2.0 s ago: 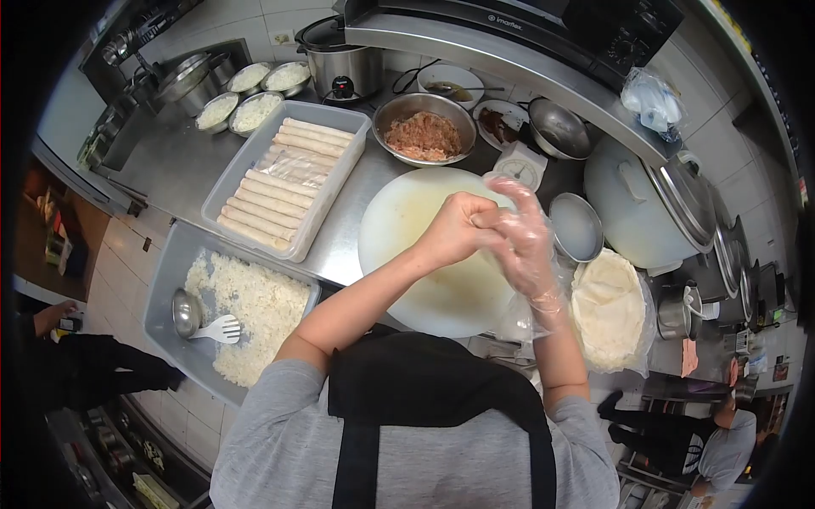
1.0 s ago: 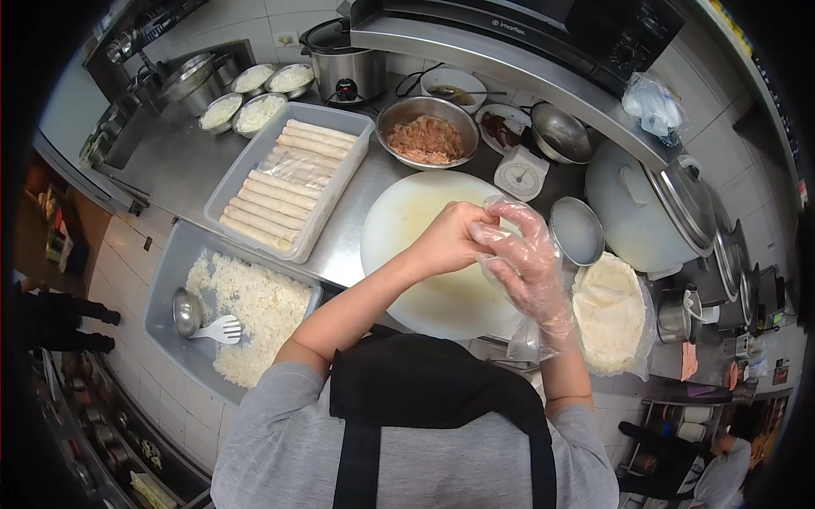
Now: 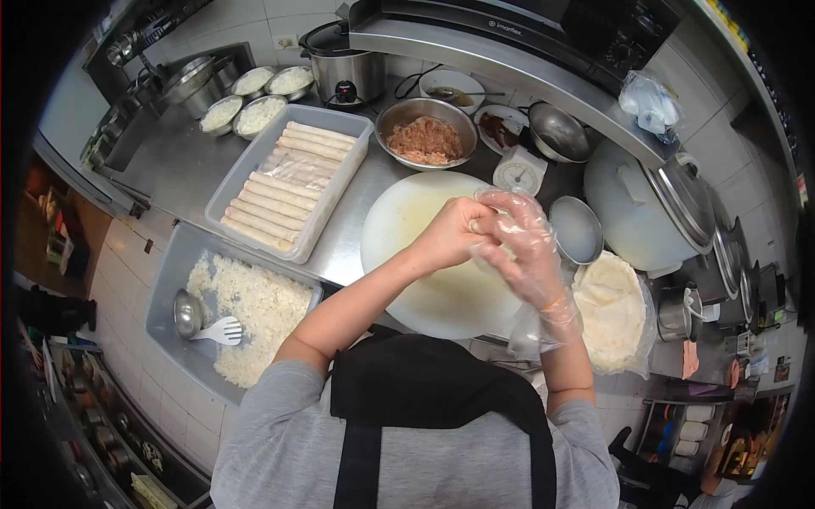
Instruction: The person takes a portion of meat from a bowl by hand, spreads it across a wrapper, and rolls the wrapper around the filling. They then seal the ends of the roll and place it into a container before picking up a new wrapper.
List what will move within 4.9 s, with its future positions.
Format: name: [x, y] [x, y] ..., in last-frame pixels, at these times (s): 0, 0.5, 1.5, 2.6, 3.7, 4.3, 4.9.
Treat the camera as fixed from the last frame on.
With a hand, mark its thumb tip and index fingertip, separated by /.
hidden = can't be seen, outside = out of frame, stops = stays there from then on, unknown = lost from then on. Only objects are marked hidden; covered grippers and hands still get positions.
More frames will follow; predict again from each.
wrapped spring roll: [474, 227] [460, 239] [431, 264] [428, 258] [318, 205] [288, 177] [286, 183]
left hand: [495, 242]/[485, 242] [487, 244]/[491, 242] [484, 242]/[486, 243] [474, 223]/[474, 223] [234, 177]/[266, 165] [183, 259]/[197, 243] [272, 157]/[275, 153]
right hand: [481, 250]/[482, 222] [470, 257]/[476, 228] [471, 260]/[467, 226] [453, 246]/[457, 210] [326, 214]/[321, 204] [292, 177]/[297, 175] [314, 186]/[320, 179]

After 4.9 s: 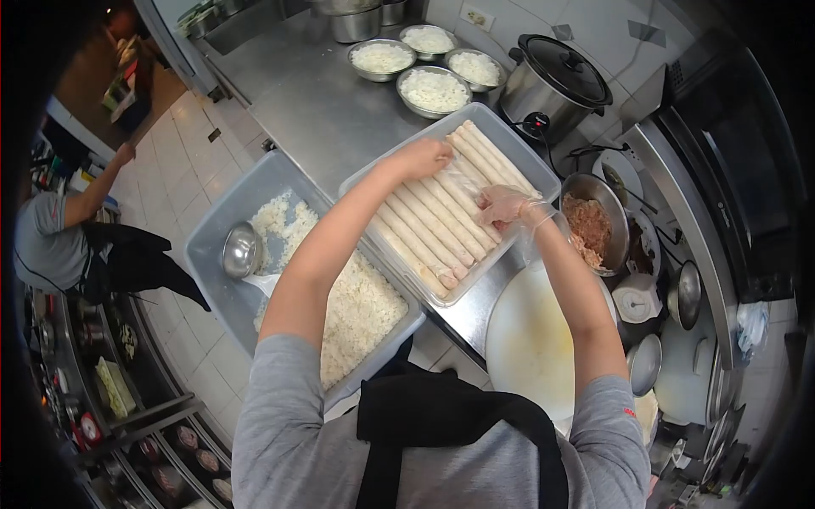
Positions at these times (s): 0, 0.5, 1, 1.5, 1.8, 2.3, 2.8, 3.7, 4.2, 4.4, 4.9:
thin round wrapper: [646, 414] [646, 414] [646, 414] [646, 414] [646, 414] [646, 414] [630, 434] [651, 429] [678, 382] [666, 385] [547, 355]
left hand: [451, 163]/[452, 156] [454, 165]/[440, 169] [449, 171]/[444, 171] [446, 169]/[444, 172] [459, 184]/[453, 181] [512, 242]/[517, 225] [604, 438]/[613, 434] [665, 414]/[658, 413] [718, 375]/[711, 379] [699, 377]/[693, 378] [541, 309]/[544, 289]
right hand: [480, 222]/[487, 215] [479, 217]/[488, 218] [480, 221]/[491, 216] [478, 210]/[488, 215] [507, 192]/[509, 191] [636, 419]/[646, 414] [605, 456]/[618, 446] [617, 440]/[630, 432] [612, 436]/[629, 429] [627, 429]/[639, 424] [595, 378]/[599, 369]

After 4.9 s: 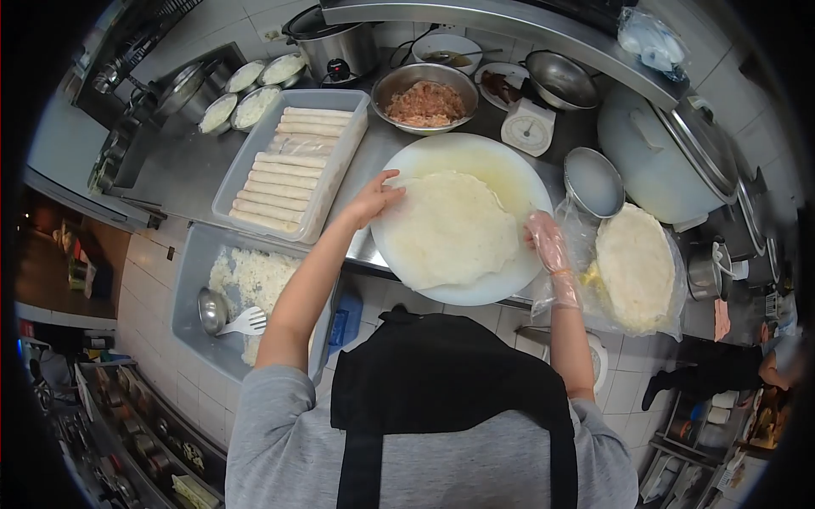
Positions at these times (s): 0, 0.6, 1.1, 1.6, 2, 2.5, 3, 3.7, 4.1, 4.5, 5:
thin round wrapper: [450, 229] [451, 196] [451, 201] [454, 207] [483, 200] [462, 219] [478, 212] [450, 214] [455, 219] [457, 220] [443, 225]
left hand: [404, 191]/[403, 176] [414, 225]/[419, 204] [420, 258]/[424, 243] [451, 161]/[458, 131] [463, 134]/[462, 132] [404, 240]/[409, 237] [436, 191]/[443, 187] [388, 200]/[395, 193] [402, 173]/[406, 164] [420, 189]/[434, 184] [410, 175]/[416, 168]
right hand: [526, 222]/[532, 212] [472, 238]/[476, 207] [527, 216]/[534, 204] [487, 183]/[489, 180] [579, 192]/[545, 190] [521, 221]/[530, 205] [541, 204]/[556, 187] [510, 237]/[526, 216] [504, 238]/[517, 218] [522, 234]/[534, 215] [508, 232]/[511, 210]

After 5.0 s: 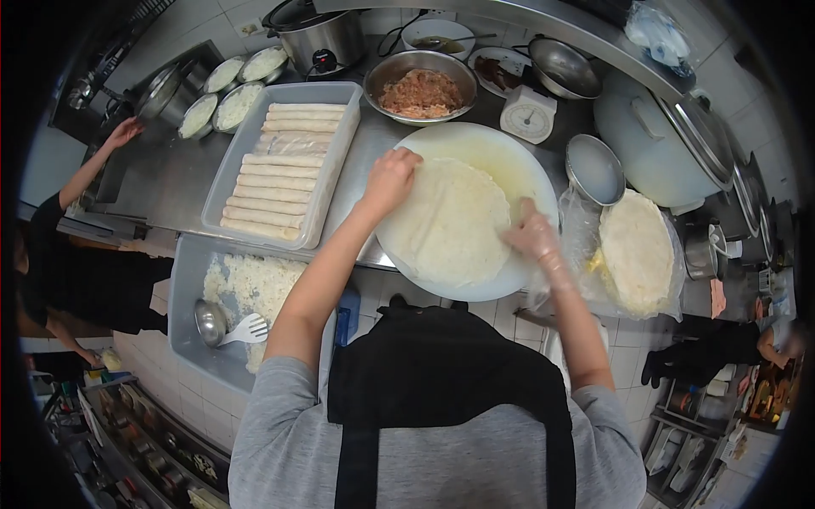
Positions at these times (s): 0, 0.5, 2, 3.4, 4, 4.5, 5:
thin round wrapper: [448, 220] [489, 213] [460, 210] stops
left hand: [412, 170]/[418, 163] [429, 180]/[428, 178] [399, 196]/[392, 197] [397, 199]/[390, 200] [396, 199]/[391, 201] [393, 201]/[388, 201] [384, 193]/[380, 179]
right hand: [515, 225]/[517, 202] [567, 188]/[574, 177] [513, 211]/[523, 186] [499, 230]/[516, 203] [502, 242]/[519, 216] [530, 249]/[539, 232] [525, 215]/[536, 195]

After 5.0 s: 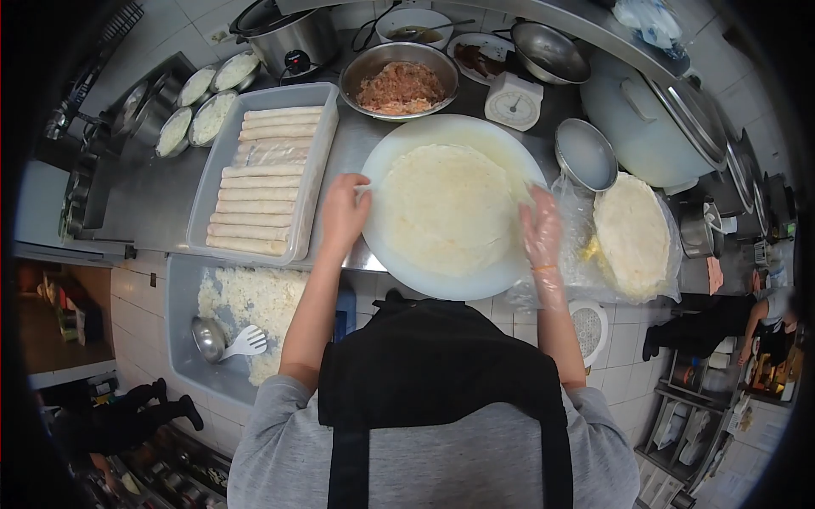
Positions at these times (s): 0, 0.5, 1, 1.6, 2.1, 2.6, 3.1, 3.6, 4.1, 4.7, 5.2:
thin round wrapper: [450, 209] [447, 208] [451, 208] [453, 197] [452, 192] [453, 200] stops
portion of ground meat: hidden hidden hidden hidden hidden hidden hidden hidden [416, 69] [423, 62] [517, 33]
left hand: [369, 197]/[364, 182] [391, 209]/[396, 192] [477, 224]/[497, 197] [391, 160]/[389, 143] [399, 217]/[411, 196] [390, 180]/[393, 160] [369, 105]/[360, 105] [366, 109]/[359, 108] [366, 107]/[359, 106] [367, 107]/[361, 105] [371, 149]/[362, 143]
right hand: [517, 208]/[527, 187] [558, 189]/[549, 182] [554, 225]/[550, 224] [540, 210]/[542, 199] [507, 205]/[502, 197] [501, 192]/[501, 182] [365, 75]/[381, 64] [378, 82]/[380, 78] [402, 71]/[400, 58] [412, 51]/[409, 49] [529, 7]/[518, 1]

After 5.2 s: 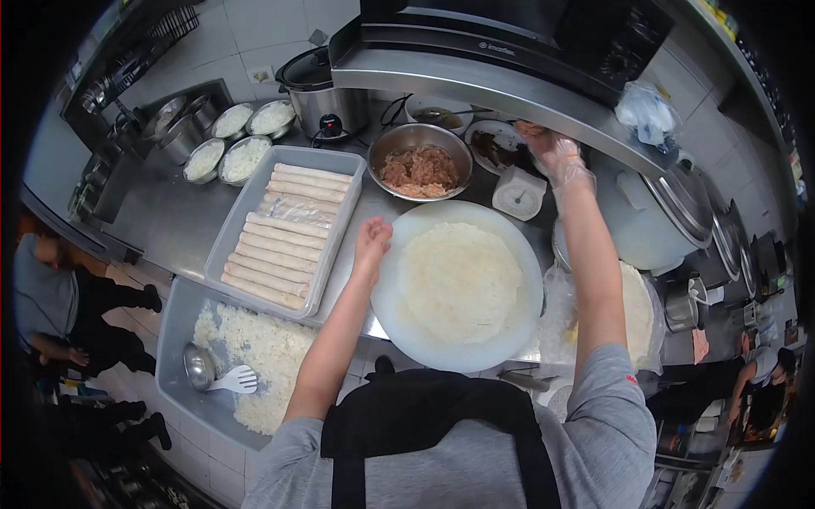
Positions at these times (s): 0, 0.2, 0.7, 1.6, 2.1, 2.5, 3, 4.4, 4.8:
portion of ground meat: [530, 131] [555, 148] [549, 150] [542, 152] [584, 157] [472, 287] [465, 289] [457, 285] [452, 286]
left hand: [390, 226]/[381, 219] [393, 259]/[386, 248] [398, 274]/[390, 259] [396, 288]/[390, 272] [399, 294]/[399, 280] [435, 332]/[439, 315] [430, 333]/[434, 317] [456, 348]/[464, 326] [455, 348]/[464, 325]
right hand: [543, 107]/[534, 100] [546, 143]/[544, 132] [535, 155]/[525, 144] [535, 155]/[531, 147] [584, 150]/[575, 139] [481, 282]/[474, 264] [454, 298]/[460, 288] [462, 287]/[457, 264] [472, 308]/[455, 285]

